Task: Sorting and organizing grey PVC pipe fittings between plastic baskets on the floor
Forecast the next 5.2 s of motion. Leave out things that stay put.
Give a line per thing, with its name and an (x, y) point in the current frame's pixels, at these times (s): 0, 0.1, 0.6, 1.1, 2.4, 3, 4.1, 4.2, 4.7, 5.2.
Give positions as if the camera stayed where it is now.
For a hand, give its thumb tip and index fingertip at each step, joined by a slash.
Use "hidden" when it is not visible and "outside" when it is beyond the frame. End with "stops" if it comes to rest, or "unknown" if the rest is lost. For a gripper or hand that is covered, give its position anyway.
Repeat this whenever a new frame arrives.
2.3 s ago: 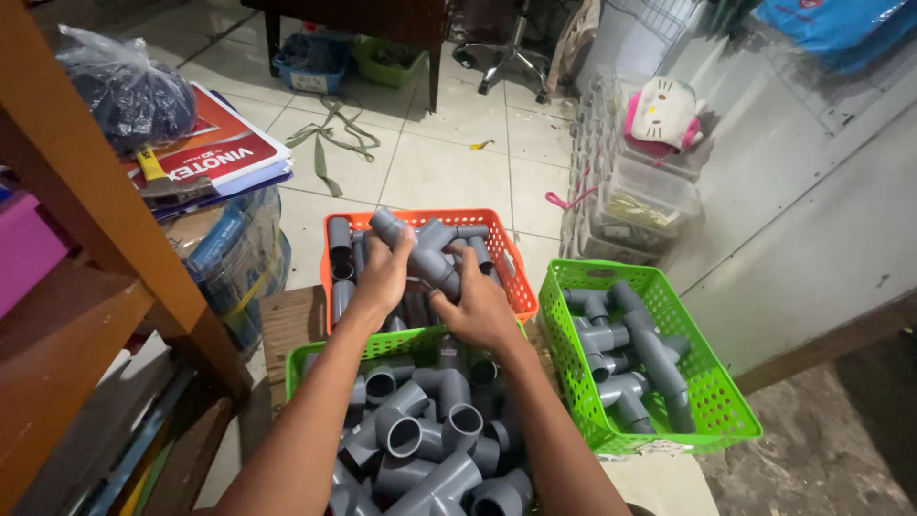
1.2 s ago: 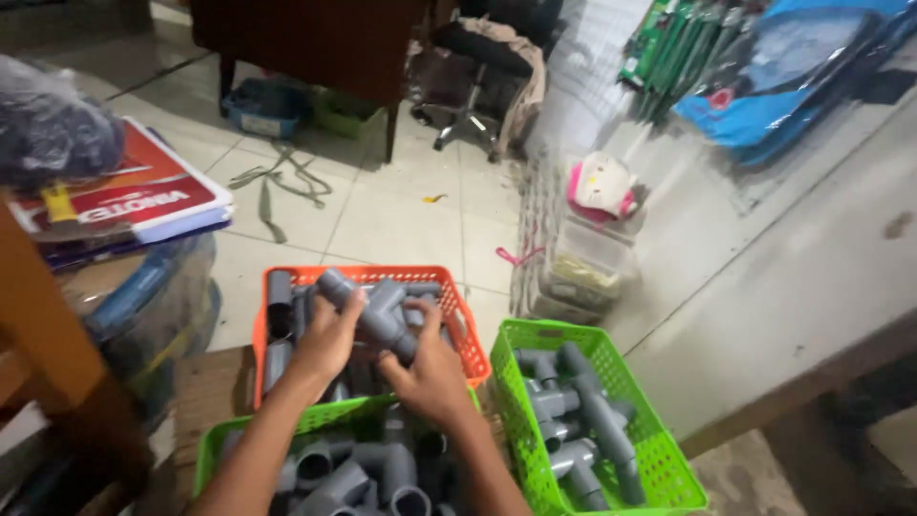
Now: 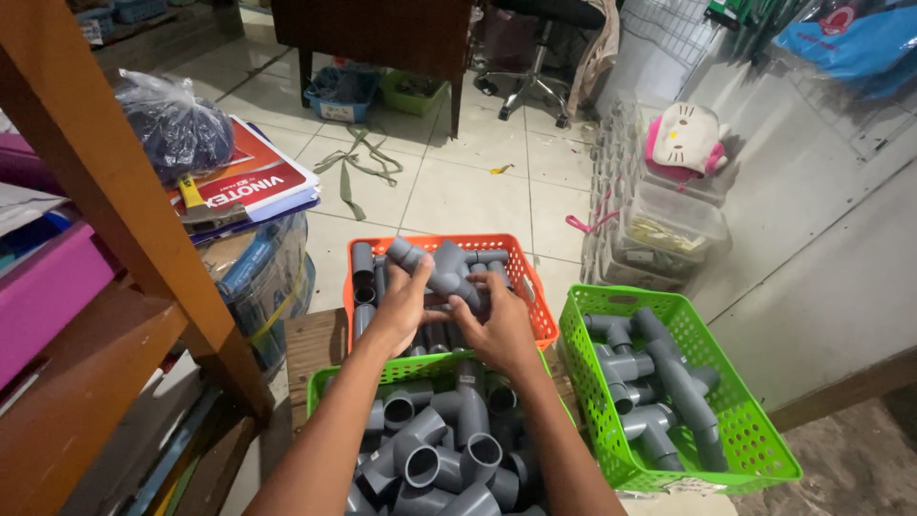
grey PVC tee fitting with pipe stubs: (444, 275) (444, 274) (427, 269) (432, 271) (436, 291) (439, 297) (441, 290) (442, 291) (448, 288) (462, 282)
short grey PVC pipe piece: hidden hidden hidden (475, 304) (491, 283) (477, 286) (474, 277) (475, 277) hidden hidden
left hand: (426, 257)/(396, 253) (425, 254)/(396, 252) (407, 244)/(388, 248) (412, 245)/(396, 250) (441, 259)/(443, 262) (442, 256)/(440, 262) (445, 268)/(419, 254) (447, 277)/(411, 252) (456, 274)/(425, 249) (451, 272)/(455, 243)
right hand: (451, 300)/(468, 277) (453, 296)/(465, 278) (484, 295)/(482, 283) (459, 317)/(479, 293) (514, 271)/(488, 269) (461, 290)/(486, 240) (436, 330)/(446, 270) (438, 329)/(447, 271) (445, 314)/(450, 261) (458, 295)/(469, 249)

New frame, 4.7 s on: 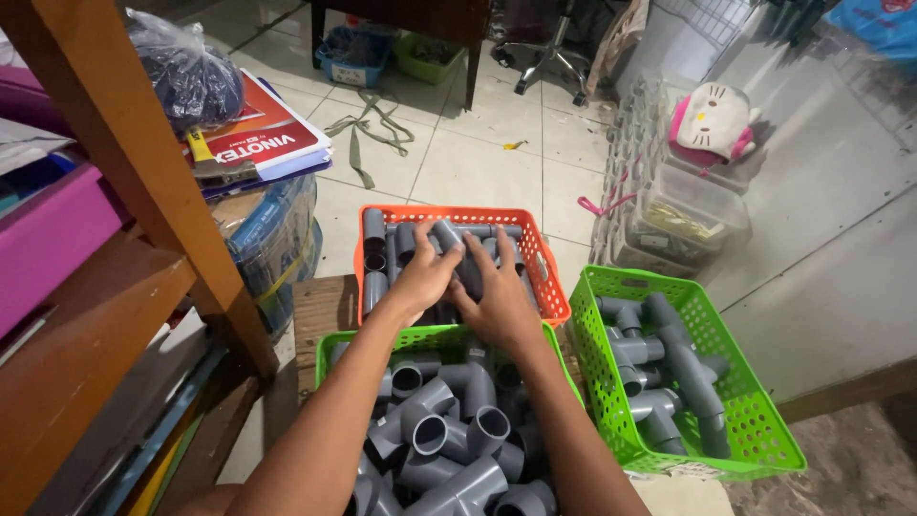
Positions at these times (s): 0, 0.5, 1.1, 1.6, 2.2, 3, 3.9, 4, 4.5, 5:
grey PVC tee fitting with pipe stubs: (463, 261) (478, 255) (604, 246) (639, 338) (655, 370) stops
grey PVC tee fitting with white sticker: (479, 380) (479, 380) (479, 380) (479, 380) (479, 380) (468, 374) (506, 264) (495, 258) (459, 232) (455, 231)
left hand: (470, 248)/(438, 221) (465, 245)/(469, 216) (467, 257)/(477, 247) (469, 260)/(476, 250) (463, 260)/(472, 252) (461, 257)/(469, 259) (465, 231)/(483, 240) (489, 263)/(480, 244) (472, 239)/(451, 221) (462, 230)/(443, 215)
right hand: (455, 288)/(464, 235) (470, 269)/(484, 223) (592, 255)/(618, 213) (627, 360)/(634, 309) (639, 357)/(661, 304) (466, 391)/(477, 332) (519, 243)/(530, 244) (513, 243)/(521, 248) (485, 253)/(476, 257) (468, 271)/(483, 258)

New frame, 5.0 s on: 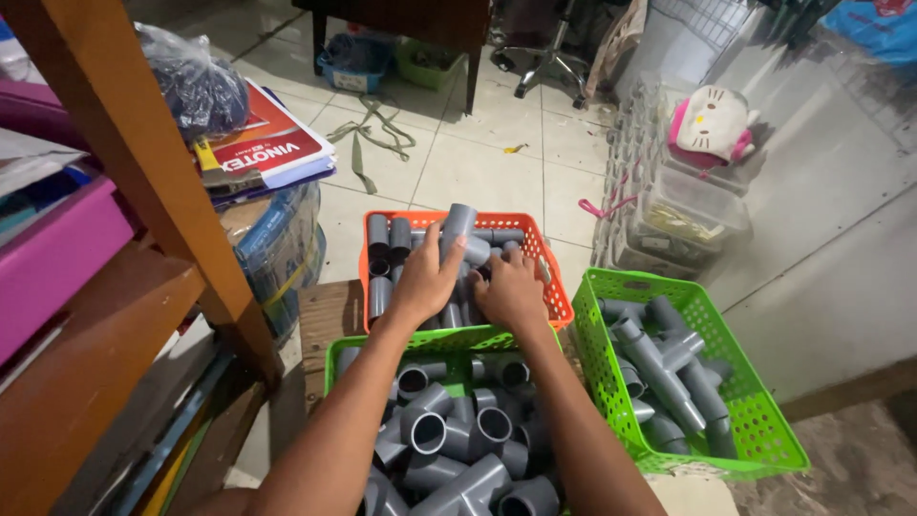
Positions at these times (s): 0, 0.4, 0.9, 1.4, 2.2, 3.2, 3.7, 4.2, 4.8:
grey PVC tee fitting with white sticker: (458, 238) (465, 240) (467, 247) (482, 244) (484, 246) (474, 251) (478, 258) (479, 260) (470, 266)
short grey PVC pipe piece: hidden (499, 266) (501, 266) (533, 243) (533, 241) (511, 234) (496, 238) (495, 240) (462, 234)
left hand: (465, 237)/(446, 222) (475, 258)/(443, 222) (462, 241)/(441, 223) (447, 231)/(439, 233) (468, 242)/(469, 241) (475, 263)/(474, 232) (492, 269)/(495, 221) (491, 275)/(499, 224) (480, 286)/(476, 220)
right hand: (471, 276)/(486, 264) (484, 277)/(510, 255) (493, 277)/(505, 260) (534, 234)/(541, 241) (550, 232)/(545, 229) (511, 240)/(519, 212) (505, 241)/(492, 217) (508, 241)/(496, 223) (479, 255)/(474, 231)

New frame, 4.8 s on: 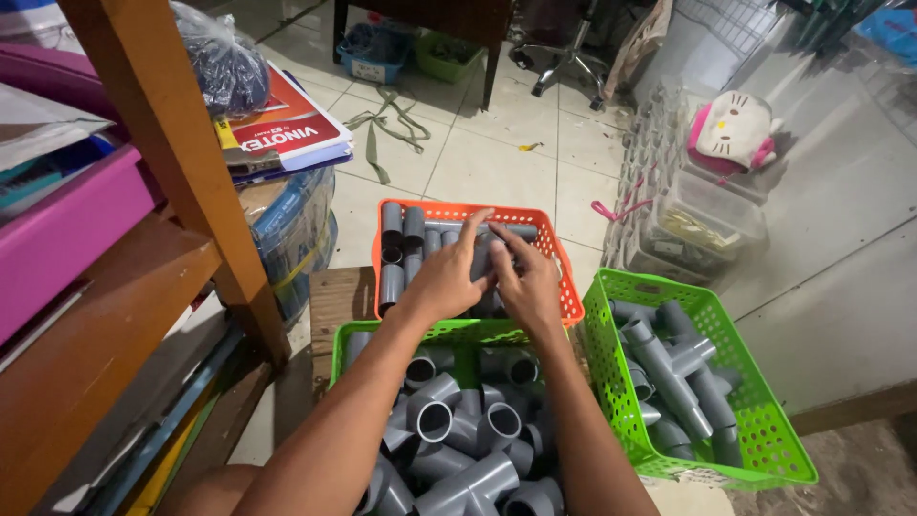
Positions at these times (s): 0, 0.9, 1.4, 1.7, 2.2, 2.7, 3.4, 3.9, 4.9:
grey PVC tee fitting with white sticker: (483, 258) (461, 250) (456, 251) (455, 248) (464, 252) (461, 247) (499, 261) (486, 242) (475, 243)
short grey PVC pipe piece: (477, 224) (432, 214) (434, 212) (432, 210) (451, 220) (428, 217) hidden hidden hidden
short grey PVC pipe piece: hidden hidden (489, 255) (514, 235) (498, 251) (492, 221) (497, 222) (456, 209) (445, 216)
left hand: (492, 278)/(492, 212) (456, 228)/(422, 204) (451, 217)/(427, 200) (450, 218)/(426, 199) (486, 230)/(451, 206) (446, 211)/(423, 208) (506, 260)/(473, 197) (498, 262)/(446, 202) (483, 265)/(435, 208)
right hand: (494, 246)/(489, 222) (477, 286)/(486, 285) (477, 273)/(494, 257) (529, 239)/(519, 232) (496, 245)/(485, 229) (456, 284)/(511, 215) (521, 260)/(510, 217) (548, 232)/(529, 225) (482, 276)/(490, 259)

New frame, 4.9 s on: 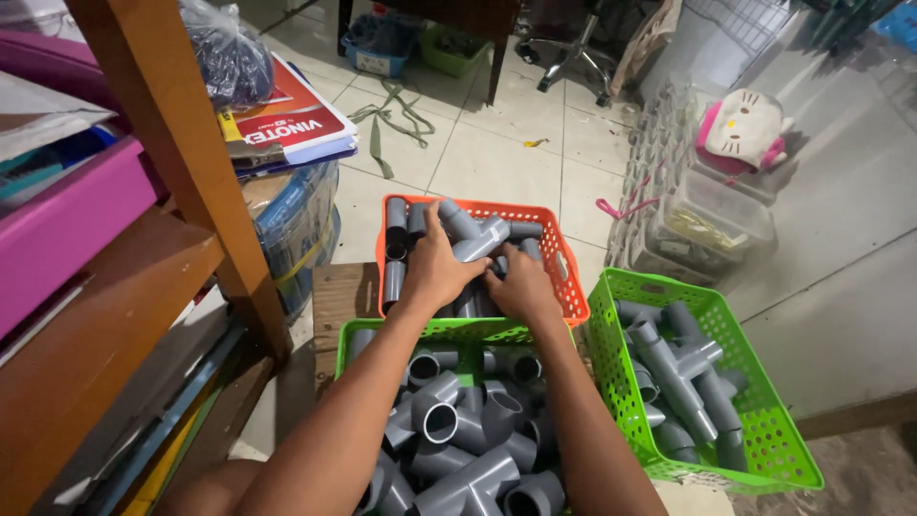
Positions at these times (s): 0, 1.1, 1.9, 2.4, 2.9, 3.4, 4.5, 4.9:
grey PVC tee fitting with white sticker: (480, 241) (496, 255) (500, 254) (518, 253) (538, 247) (697, 317) (698, 340) (698, 340)
short grey PVC pipe piece: (450, 212) (474, 221) (491, 218) (509, 224) (550, 209) (686, 291) (688, 365) (688, 365)
short grey PVC pipe piece: (502, 265) (530, 243) hidden hidden (510, 261) hidden (711, 314) (711, 314)
left hand: (488, 263)/(440, 204) (505, 282)/(464, 209) (492, 288)/(486, 203) (500, 292)/(506, 209) (500, 235)/(486, 202) (498, 244)/(492, 218) (509, 275)/(509, 254) (502, 264)/(504, 256)
right hand: (486, 274)/(495, 256) (539, 224)/(525, 219) (476, 265)/(518, 207) (490, 254)/(517, 228) (533, 233)/(544, 225) (690, 330)/(689, 312) (549, 418)/(517, 373) (528, 369)/(539, 371)

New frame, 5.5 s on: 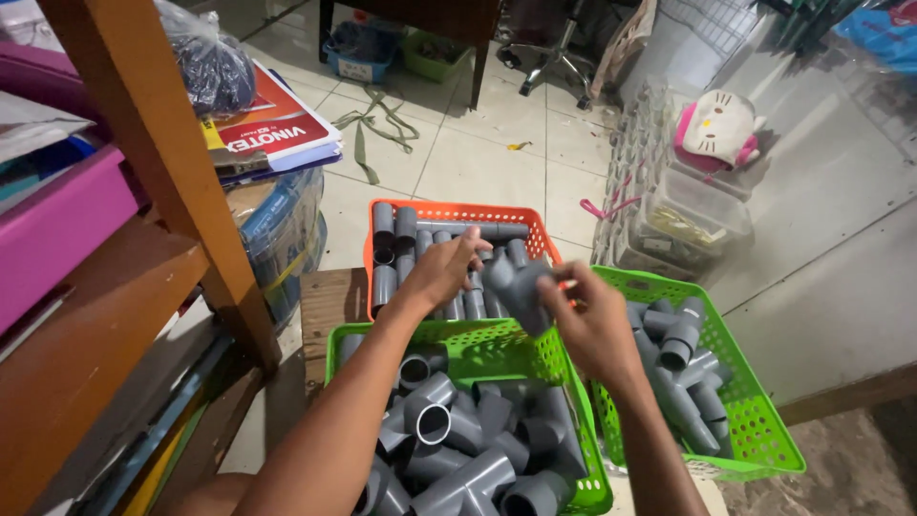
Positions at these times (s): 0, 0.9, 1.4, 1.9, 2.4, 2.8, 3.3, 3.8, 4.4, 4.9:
grey PVC tee fitting: (519, 291) (463, 232) (465, 232) (474, 221) (471, 226) (474, 228) (478, 244) (478, 257) (462, 240) (490, 242)
short grey PVC pipe piece: hidden (487, 272) (491, 281) (517, 243) (527, 225) (529, 227) (520, 230) (495, 239) (424, 215) hidden
left hand: (475, 231)/(491, 255) (477, 247)/(447, 221) (477, 253)/(451, 223) (471, 220)/(442, 205) (456, 215)/(439, 210) (453, 216)/(443, 212) (490, 253)/(476, 229) (497, 280)/(495, 230) (441, 209)/(419, 208) (462, 229)/(467, 223)
right hand: (541, 288)/(545, 283) (471, 283)/(478, 280) (471, 297)/(472, 286) (534, 234)/(534, 233) (527, 233)/(539, 211) (550, 231)/(545, 215) (524, 234)/(526, 208) (499, 244)/(496, 212) (467, 272)/(488, 223) (517, 250)/(516, 222)

